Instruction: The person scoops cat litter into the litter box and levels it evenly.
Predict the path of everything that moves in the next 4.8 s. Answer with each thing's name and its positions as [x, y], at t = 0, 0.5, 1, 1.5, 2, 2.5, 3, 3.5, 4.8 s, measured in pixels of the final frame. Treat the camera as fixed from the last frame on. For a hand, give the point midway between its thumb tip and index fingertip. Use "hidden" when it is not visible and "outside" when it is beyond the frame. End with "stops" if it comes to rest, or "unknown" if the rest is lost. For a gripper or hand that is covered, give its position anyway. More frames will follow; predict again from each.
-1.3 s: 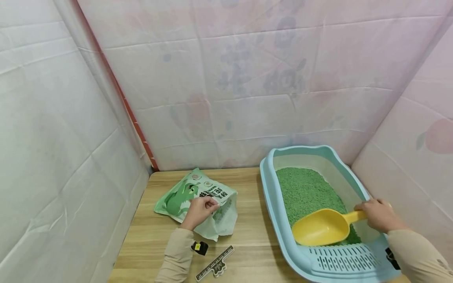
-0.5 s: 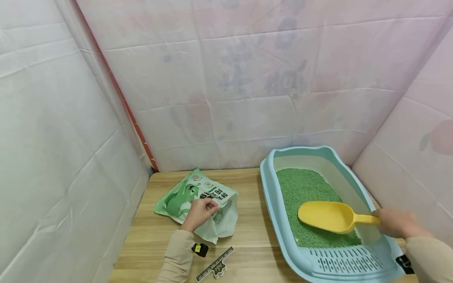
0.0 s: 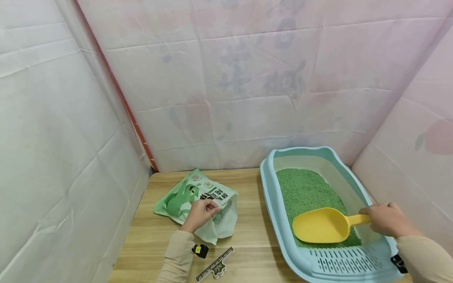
yellow plastic scoop: [330, 225] [324, 209] [318, 196] [312, 187] [304, 179] [288, 176] [274, 174] [261, 171] [250, 185]
left hand: [226, 212] [226, 216] [226, 219] [225, 223] stops
right hand: [378, 223] [375, 217] [368, 214] [357, 212] [345, 207] [324, 205] [305, 204] [287, 202] [267, 213]

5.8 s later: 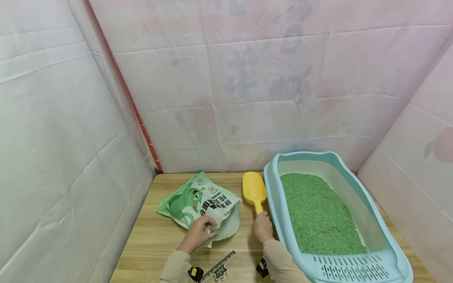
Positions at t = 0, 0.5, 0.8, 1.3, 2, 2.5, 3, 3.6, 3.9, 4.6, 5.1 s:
left hand: [223, 234] [220, 239] [220, 242] [220, 247] [217, 251] [206, 258] [191, 259] [190, 256] [186, 253] stops
right hand: [267, 224] [269, 226] [269, 228] [269, 228] [259, 217] [248, 205] [245, 214] [244, 210] stops

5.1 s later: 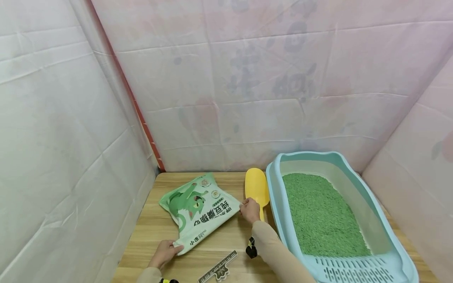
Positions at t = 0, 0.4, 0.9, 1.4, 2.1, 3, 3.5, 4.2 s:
wide metal clip: [219, 269] [219, 269] [219, 269] [219, 269] [217, 269] [214, 260] [213, 246] [213, 232]
right hand: [248, 208] [245, 214] [240, 226] [239, 240] [231, 281] [224, 266] [223, 255] [223, 240]

